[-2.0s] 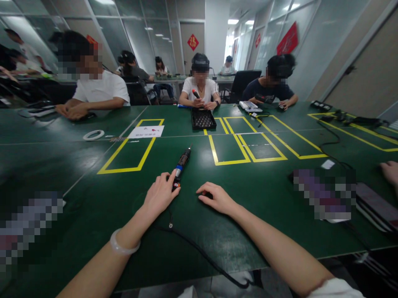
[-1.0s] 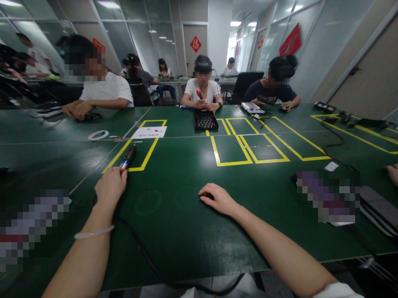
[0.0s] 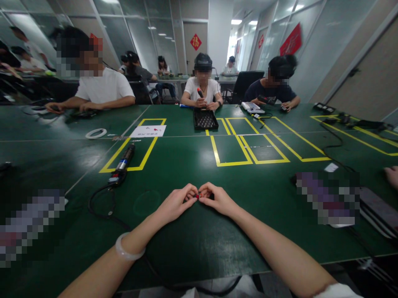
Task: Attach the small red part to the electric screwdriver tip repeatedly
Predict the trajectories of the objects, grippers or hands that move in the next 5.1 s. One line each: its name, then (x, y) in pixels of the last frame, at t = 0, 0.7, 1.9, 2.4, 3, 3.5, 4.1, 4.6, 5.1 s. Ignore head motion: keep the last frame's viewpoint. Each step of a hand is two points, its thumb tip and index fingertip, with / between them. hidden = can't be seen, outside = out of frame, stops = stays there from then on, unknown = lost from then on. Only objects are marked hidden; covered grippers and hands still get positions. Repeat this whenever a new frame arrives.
black and blue corded electric screwdriver: (124, 163) (124, 163) hidden (183, 170) (196, 175) (196, 174) (195, 174) (166, 163) (121, 163)
left hand: (197, 199)/(199, 196) (190, 190)/(191, 186) unknown

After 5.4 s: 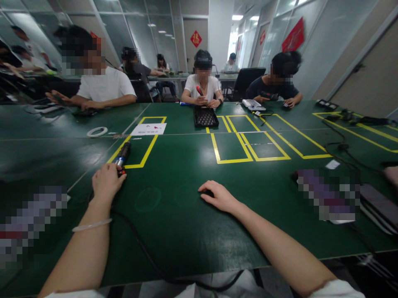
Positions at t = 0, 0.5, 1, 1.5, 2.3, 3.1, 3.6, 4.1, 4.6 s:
black and blue corded electric screwdriver: (122, 159) (120, 160) (120, 160) (120, 160) (120, 160) (159, 164) (183, 166) (199, 171) (199, 171)
left hand: (126, 173)/(119, 169) (158, 170)/(159, 168) (198, 196)/(202, 186) (198, 196)/(201, 190) (153, 167)/(150, 162) unknown

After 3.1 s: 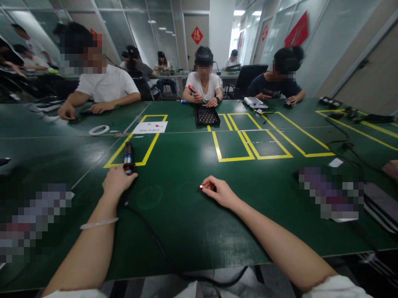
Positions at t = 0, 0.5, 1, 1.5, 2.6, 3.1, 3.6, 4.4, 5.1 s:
black and blue corded electric screwdriver: (161, 162) (185, 164) (202, 169) (201, 168) (197, 164) (137, 155) (118, 159) stops

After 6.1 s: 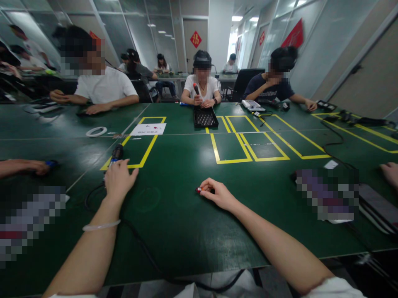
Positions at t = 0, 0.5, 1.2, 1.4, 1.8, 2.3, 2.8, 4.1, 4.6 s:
black and blue corded electric screwdriver: (115, 160) (116, 163) (173, 164) (190, 170) (194, 171) (194, 171) (195, 169) (129, 156) (127, 157)
left hand: (139, 168)/(130, 161) (126, 174)/(114, 170) (179, 183)/(173, 169) (195, 193)/(190, 174) (199, 196)/(196, 176) (198, 196)/(195, 175) (196, 190)/(195, 173) (133, 167)/(127, 159) (134, 169)/(130, 166)

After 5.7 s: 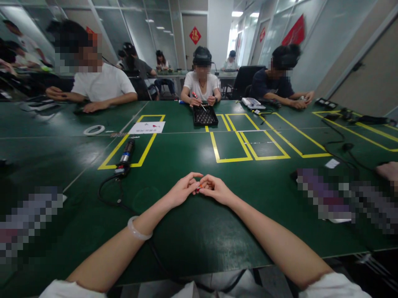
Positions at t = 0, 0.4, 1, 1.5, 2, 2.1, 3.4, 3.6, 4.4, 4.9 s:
black and blue corded electric screwdriver: (126, 157) (126, 157) (126, 157) (124, 155) (131, 156) (141, 157) (200, 168) (200, 168) (201, 167) (196, 164)
left hand: (200, 183)/(203, 177) (199, 187)/(202, 180) (196, 183)/(198, 181) (135, 168)/(124, 160) (143, 168)/(132, 163) (151, 171)/(141, 163) (200, 193)/(198, 174) (200, 193)/(198, 175) (201, 186)/(199, 171) (193, 183)/(192, 167)
right hand: (198, 192)/(200, 186) (202, 184)/(202, 185) (200, 188)/(202, 185) (199, 189)/(201, 185) (199, 189)/(201, 186) (199, 189)/(201, 186) (202, 186)/(203, 184) (203, 186)/(203, 185) stops

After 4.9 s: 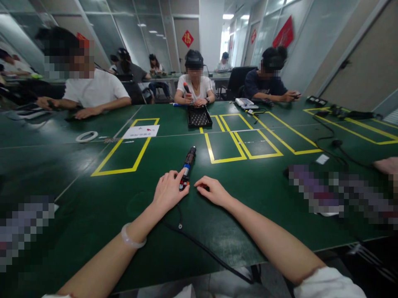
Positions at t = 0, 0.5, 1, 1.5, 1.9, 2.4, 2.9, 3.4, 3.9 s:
black and blue corded electric screwdriver: (187, 166) (142, 161) (104, 164) stops
small red part: hidden hidden hidden hidden (171, 181) (191, 193) (193, 191) stops
left hand: (187, 185)/(185, 169) (145, 174)/(139, 164) (110, 176)/(105, 170) (110, 174)/(101, 176) (169, 176)/(173, 172) (191, 195)/(194, 178) (191, 195)/(193, 191) (167, 174)/(166, 169) (116, 177)/(100, 173)
right hand: (199, 189)/(195, 188) (198, 189)/(194, 189) (197, 190)/(193, 190) (197, 190)/(193, 191) (196, 191)/(196, 193) (193, 196)/(191, 193) (194, 189)/(194, 193) (194, 193)/(194, 189) (194, 193)/(194, 190)

